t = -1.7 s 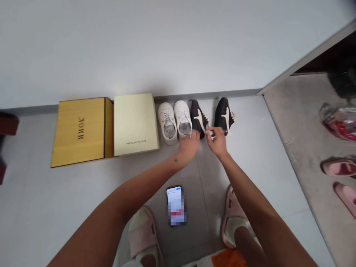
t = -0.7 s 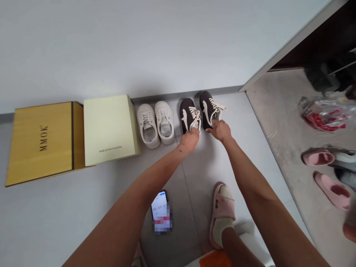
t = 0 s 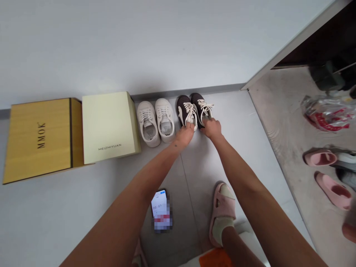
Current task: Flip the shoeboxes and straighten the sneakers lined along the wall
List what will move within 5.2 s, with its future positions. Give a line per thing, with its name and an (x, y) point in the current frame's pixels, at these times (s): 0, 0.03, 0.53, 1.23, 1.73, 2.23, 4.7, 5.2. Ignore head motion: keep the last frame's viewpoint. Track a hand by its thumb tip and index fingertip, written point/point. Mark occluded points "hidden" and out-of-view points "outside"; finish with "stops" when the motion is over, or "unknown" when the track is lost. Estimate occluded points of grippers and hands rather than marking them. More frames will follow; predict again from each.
white sneaker: (165, 119) (165, 119) (165, 119) (165, 119) (165, 119) (165, 119) (173, 125) (174, 126)
dark sneaker with white laces: (186, 113) (186, 113) (184, 113) (182, 120) stops
left hand: (191, 131)/(191, 129) (191, 131)/(191, 129) (189, 131)/(189, 128) (176, 182)/(170, 187) (98, 220)/(106, 212) (86, 153)/(102, 151) (156, 141)/(148, 131) (158, 165)/(153, 155)
right hand: (202, 129)/(202, 126) (202, 130)/(202, 126) (202, 130)/(201, 125) (198, 141)/(198, 134) (162, 187)/(161, 184) (125, 139)/(133, 135) (187, 133)/(185, 130) (204, 131)/(203, 128)

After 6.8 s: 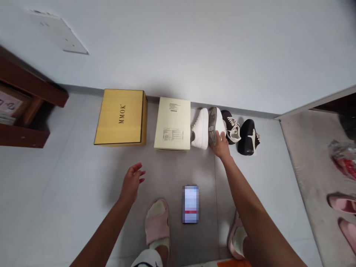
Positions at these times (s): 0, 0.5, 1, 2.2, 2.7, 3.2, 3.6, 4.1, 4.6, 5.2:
yellow MMOK shoebox: (122, 116) (122, 116) (122, 116) (123, 123) (127, 123) (126, 121) stops
dark sneaker with white laces: (231, 127) (232, 127) (228, 137) stops
left hand: (140, 171)/(139, 167) (124, 167)/(121, 163) (125, 166)/(120, 162) (127, 147)/(119, 136) (100, 136)/(99, 137) unknown
right hand: (212, 147)/(217, 134) (233, 137)/(233, 139) (239, 152)/(241, 151) (141, 137)/(135, 140) (132, 139)/(144, 135) (142, 155)/(151, 146) (207, 177)/(206, 168) (164, 196)/(165, 189) (142, 162)/(147, 152) (136, 131)/(152, 127)

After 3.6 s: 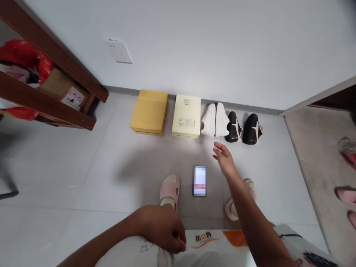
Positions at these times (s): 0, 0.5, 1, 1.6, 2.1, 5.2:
left hand: (185, 245)/(188, 237) (145, 181)/(148, 183) (134, 133)/(133, 132) (134, 115)/(132, 115) unknown
right hand: (213, 148)/(213, 144) (181, 159)/(181, 157) (165, 137)/(167, 132) (158, 118)/(169, 118) (157, 120)/(164, 121) (157, 117)/(162, 111)

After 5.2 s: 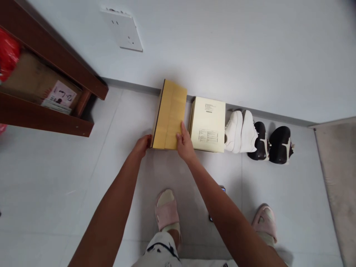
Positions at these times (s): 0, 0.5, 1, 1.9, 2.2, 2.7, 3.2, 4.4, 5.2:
yellow MMOK shoebox: (169, 116) (162, 117) stops
cream shoebox: (207, 125) (207, 125) (207, 125) (207, 125) (209, 124) (206, 124) (208, 125) (218, 127) (208, 127)
left hand: (152, 136)/(153, 137) (139, 132)/(141, 131) (142, 129)/(141, 126) (182, 130)/(176, 120) (199, 135)/(189, 124) (190, 131)/(196, 131) (180, 133)/(189, 134) (195, 146)/(196, 145) (189, 145)/(187, 138)
right hand: (177, 133)/(180, 122) (172, 135)/(176, 128) (173, 133)/(177, 127) (221, 134)/(220, 128) (221, 136)/(221, 131) (218, 137)/(214, 138) (219, 141)/(219, 136) (238, 146)/(234, 136) (223, 142)/(218, 135)

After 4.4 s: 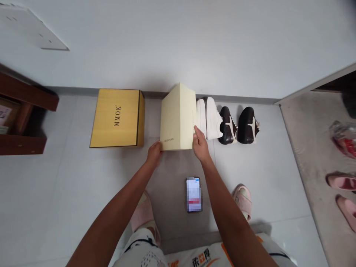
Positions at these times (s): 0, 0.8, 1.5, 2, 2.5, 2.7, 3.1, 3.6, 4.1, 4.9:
cream shoebox: (178, 119) (168, 121) (165, 118) stops
white sneaker: (201, 118) (201, 118) (201, 118) (199, 120) (197, 120) (197, 120) (194, 116) (193, 115) (190, 117) (189, 118)
white sneaker: (214, 119) (214, 119) (214, 119) (213, 118) (210, 118) (211, 118) (211, 116) (209, 116) (204, 118) (203, 119)
left hand: (161, 143)/(164, 142) (152, 143)/(150, 136) (162, 139)/(157, 130) (197, 126)/(195, 122) unknown
right hand: (195, 134)/(195, 125) (182, 133)/(183, 128) (189, 129)/(192, 124) (221, 134)/(220, 129) (212, 139)/(215, 132) (214, 137)/(217, 133) (216, 131)/(215, 126) (211, 133)/(208, 130) (207, 134)/(203, 132) (245, 143)/(251, 143)

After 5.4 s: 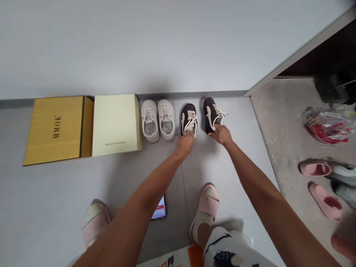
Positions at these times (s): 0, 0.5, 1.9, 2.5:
dark sneaker with white laces: (189, 120) (185, 116) (185, 117) (182, 122)
dark sneaker with white laces: (213, 116) (201, 114) (199, 115) (197, 121)
left hand: (188, 140)/(191, 137) (189, 134)/(189, 132) (195, 134)/(191, 131) (136, 208)/(127, 224)
right hand: (209, 134)/(213, 132) (201, 133)/(202, 131) (198, 130)/(201, 129) (194, 167)/(195, 164)

